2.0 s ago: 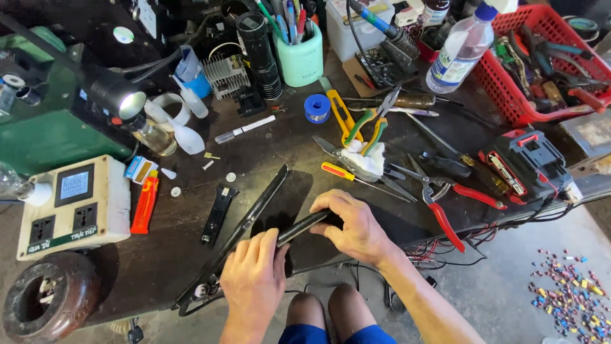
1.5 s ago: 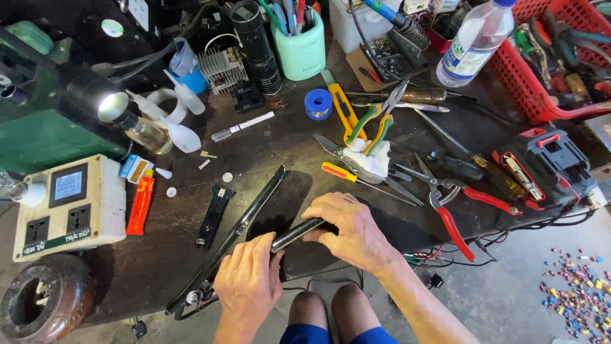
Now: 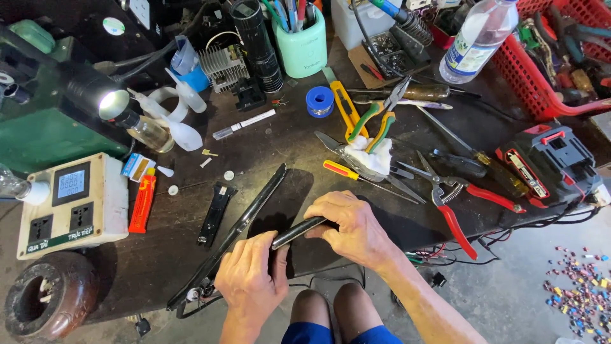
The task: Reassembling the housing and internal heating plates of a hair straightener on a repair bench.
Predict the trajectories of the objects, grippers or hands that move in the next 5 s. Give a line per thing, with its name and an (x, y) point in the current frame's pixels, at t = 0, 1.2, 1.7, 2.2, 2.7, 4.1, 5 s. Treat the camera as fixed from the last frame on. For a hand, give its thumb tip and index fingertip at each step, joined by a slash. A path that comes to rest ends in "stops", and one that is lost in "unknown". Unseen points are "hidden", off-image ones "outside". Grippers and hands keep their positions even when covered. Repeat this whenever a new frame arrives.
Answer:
black hair straightener: (275, 243) (273, 239) (275, 238) (278, 236) (278, 236) (280, 235) (278, 230)
left hand: (283, 244)/(274, 233) (280, 250)/(273, 230) (281, 242)/(273, 233) (289, 236)/(279, 230) stops
right hand: (311, 230)/(308, 221) (313, 225)/(311, 210) (309, 227)/(310, 212) (308, 228)/(309, 212) (309, 228)/(309, 214) (309, 225)/(310, 213) (311, 226)/(316, 185)

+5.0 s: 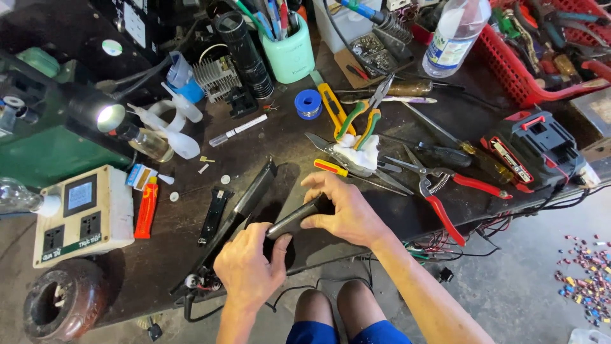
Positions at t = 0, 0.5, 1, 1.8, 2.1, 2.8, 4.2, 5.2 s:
left hand: (284, 234)/(270, 230) (279, 232)/(286, 231) (280, 224)/(280, 232) (262, 233)/(282, 215) (265, 236)/(281, 215) (269, 241)/(261, 231) (268, 244)/(261, 233) (270, 241)/(263, 236)
right hand: (302, 227)/(305, 187) (309, 235)/(299, 193) (306, 226)/(307, 206) (304, 219)/(307, 208) (306, 219)/(309, 210) (299, 225)/(300, 207) (301, 226)/(298, 211) (299, 224)/(296, 211)

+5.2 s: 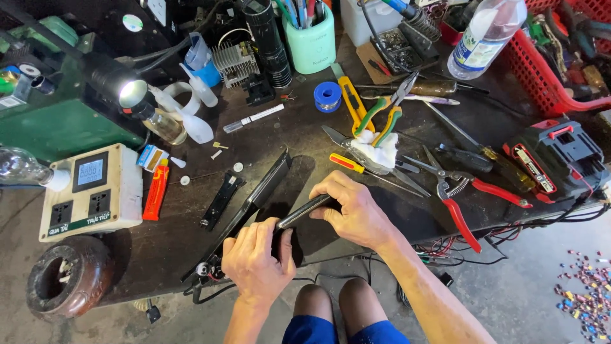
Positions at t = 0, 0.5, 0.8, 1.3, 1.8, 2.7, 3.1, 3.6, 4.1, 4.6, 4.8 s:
black hair straightener: (281, 225) (280, 222) (288, 222) (291, 234) (288, 234) (290, 231) (290, 235) (292, 221) stops
black plastic cover strip: (221, 201) (221, 201) (221, 201) (221, 201) (218, 201) (189, 241) (202, 219) stops
left hand: (286, 228)/(278, 222) (289, 227)/(278, 222) (296, 228)/(282, 219) (265, 245)/(266, 232) (215, 224)/(199, 208) (179, 275)/(171, 263) (187, 247)/(175, 237) (180, 257)/(163, 244) (256, 265)/(259, 246) (256, 261)/(259, 239) (263, 257)/(269, 231)
right hand: (313, 214)/(313, 201) (312, 213)/(312, 200) (316, 209)/(315, 204) (314, 215)/(313, 213) (311, 225)/(305, 211) (314, 234)/(307, 218) (313, 233)/(306, 217) (314, 222)/(306, 205) (316, 224)/(304, 209) (318, 225)/(292, 224) (330, 221)/(294, 224)

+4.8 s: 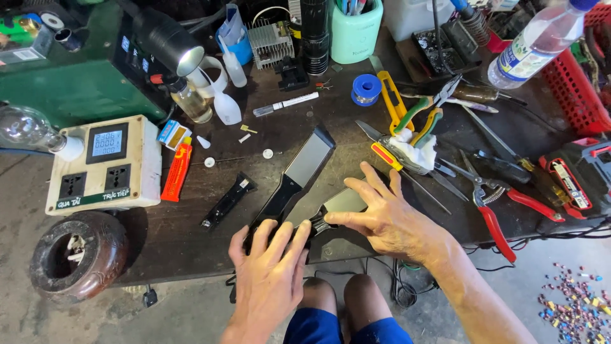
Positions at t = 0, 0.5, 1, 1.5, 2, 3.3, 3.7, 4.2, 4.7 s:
left hand: (297, 252)/(306, 226) (289, 257)/(312, 226) (297, 248)/(319, 221) (308, 245)/(318, 224) (303, 252)/(316, 225) (314, 225)/(314, 219) (319, 223)/(316, 220) (289, 217)/(288, 206) (221, 225)/(210, 210)
right hand: (362, 220)/(326, 219) (353, 224)/(333, 219) (356, 223)/(334, 219) (355, 221)/(335, 216) (353, 225)/(343, 214) (352, 225)/(343, 216) (352, 224)/(345, 217) (355, 225)/(352, 215) (353, 225)/(350, 216)

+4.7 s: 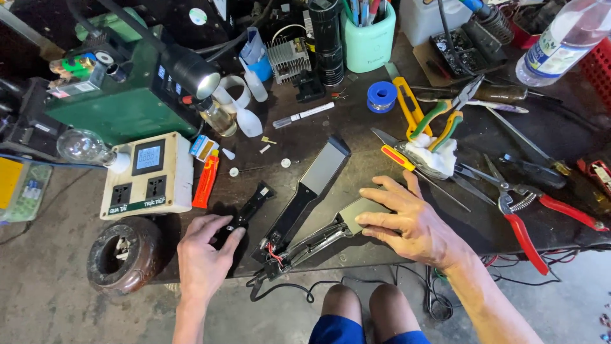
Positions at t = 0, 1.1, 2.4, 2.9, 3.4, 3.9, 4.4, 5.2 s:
black plastic cover strip: (245, 213) (285, 237) (318, 240) (320, 238) (321, 236) stops
left hand: (240, 231)/(231, 217) (269, 262)/(263, 249) (298, 259)/(293, 244) (301, 258)/(296, 245) (301, 259)/(298, 246) (319, 251)/(332, 237) (320, 244)/(342, 230) (324, 239)/(321, 216)
right hand: (364, 233)/(360, 223) (366, 232)/(361, 223) (366, 230)/(361, 220) (366, 230)/(361, 220) (366, 231)/(360, 220) (366, 231)/(359, 220) (365, 230)/(361, 219) (378, 229)/(358, 232)

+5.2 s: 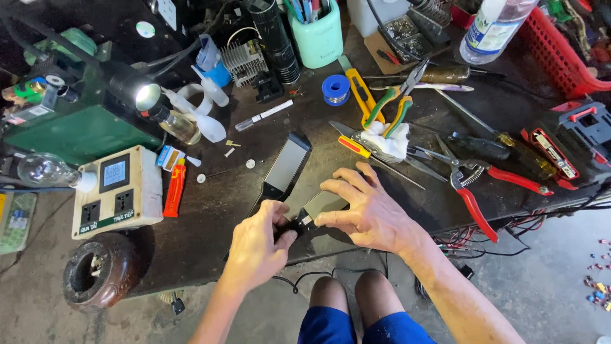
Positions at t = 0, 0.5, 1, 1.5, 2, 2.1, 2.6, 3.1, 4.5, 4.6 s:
black hair straightener: (307, 215) (306, 216) (301, 225) (295, 226) (296, 225) (295, 225) (295, 226) (294, 225) stops
left hand: (289, 235)/(285, 212) (290, 233)/(292, 228) (292, 233)/(292, 222) (280, 234)/(284, 221) (287, 233)/(286, 220) (288, 233)/(287, 220) stops
right hand: (338, 219)/(317, 224) (346, 217)/(322, 222) (324, 213)/(321, 194) (331, 216)/(328, 203) (335, 212)/(330, 204) (334, 212)/(329, 204) (328, 216)/(330, 205) (332, 207)/(329, 204) (315, 209)/(325, 198) (319, 206)/(326, 199)

